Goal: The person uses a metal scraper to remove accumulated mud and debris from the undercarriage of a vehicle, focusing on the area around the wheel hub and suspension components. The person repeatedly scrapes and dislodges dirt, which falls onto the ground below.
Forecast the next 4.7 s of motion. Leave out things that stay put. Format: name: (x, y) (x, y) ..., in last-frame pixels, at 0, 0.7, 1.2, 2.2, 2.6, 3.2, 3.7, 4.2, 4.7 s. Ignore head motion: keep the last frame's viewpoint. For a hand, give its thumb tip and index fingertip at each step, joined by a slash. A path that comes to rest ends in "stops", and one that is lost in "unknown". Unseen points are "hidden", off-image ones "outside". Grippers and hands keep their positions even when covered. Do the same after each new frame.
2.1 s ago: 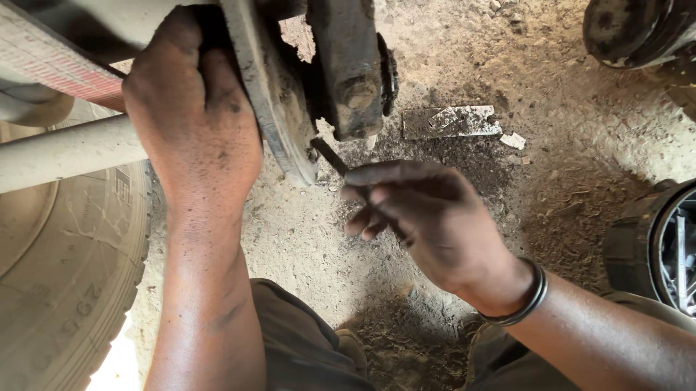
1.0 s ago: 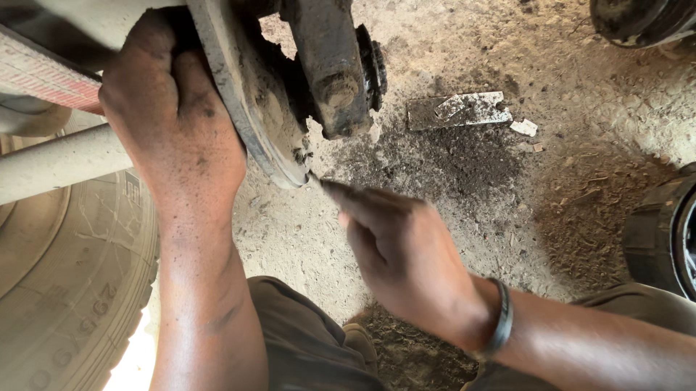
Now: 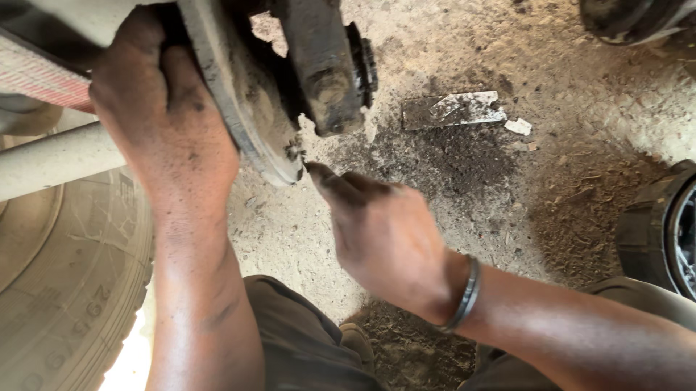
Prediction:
thin flat metal scraper: (304, 164) (313, 163) (303, 181) (303, 186) (332, 168) (327, 155) (317, 170) (327, 161) (325, 163)
left hand: (155, 64)/(201, 70) (170, 65)/(205, 67) (163, 51)/(205, 61) (165, 56)/(202, 58) (175, 57)/(209, 54) (177, 49)/(213, 60) (173, 60)/(207, 54) (174, 55)/(210, 73) (176, 56)/(210, 64)
right hand: (359, 193)/(319, 168) (383, 212)/(358, 184) (347, 198)/(314, 180) (344, 199)/(307, 184) (361, 191)/(346, 173) (343, 176)/(342, 190) (337, 195)/(345, 228) (342, 175)/(349, 201) (338, 176)/(334, 189)

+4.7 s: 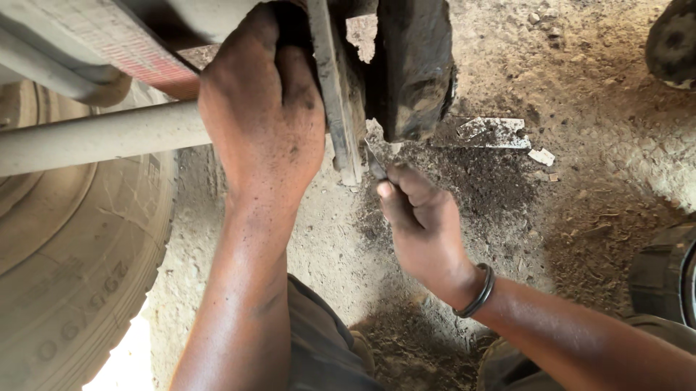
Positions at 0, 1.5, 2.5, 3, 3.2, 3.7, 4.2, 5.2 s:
thin flat metal scraper: (376, 167) (383, 160) (402, 209) (439, 273) stops
left hand: (270, 46)/(298, 58) (274, 41)/(302, 55) (267, 45)/(295, 64) (253, 32)/(261, 21) (231, 30)/(250, 17) (263, 3)/outside (304, 11)/outside (362, 69)/(344, 38)
right hand: (387, 181)/(381, 194) (389, 178)/(385, 194) (418, 223)/(415, 224) (470, 198)/(476, 177) (498, 194)/(510, 164) (484, 211)/(495, 181) (491, 203)/(505, 178) (452, 200)/(463, 163)

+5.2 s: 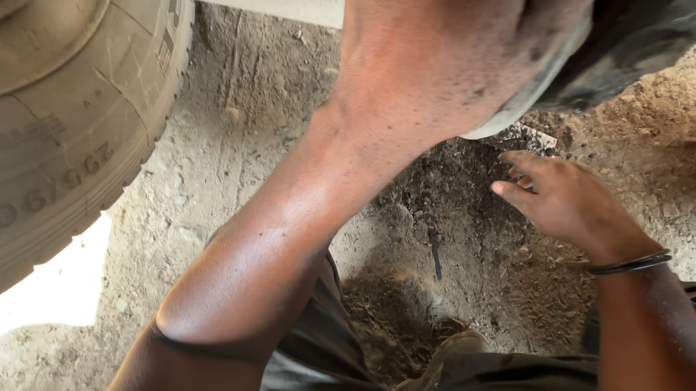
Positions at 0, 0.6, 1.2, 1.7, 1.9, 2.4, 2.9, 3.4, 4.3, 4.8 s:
left hand: (547, 3)/outside outside outside outside outside outside outside outside (518, 210)/(533, 187) (536, 212)/(533, 199)
right hand: (496, 188)/(512, 157) (490, 188)/(504, 158) (493, 182)/(507, 152) (493, 181)/(507, 149) (493, 179)/(506, 149) (496, 179)/(509, 148) (510, 176)/(524, 147) (533, 162)/(538, 138) (551, 157)/(486, 161) (498, 201)/(499, 216)

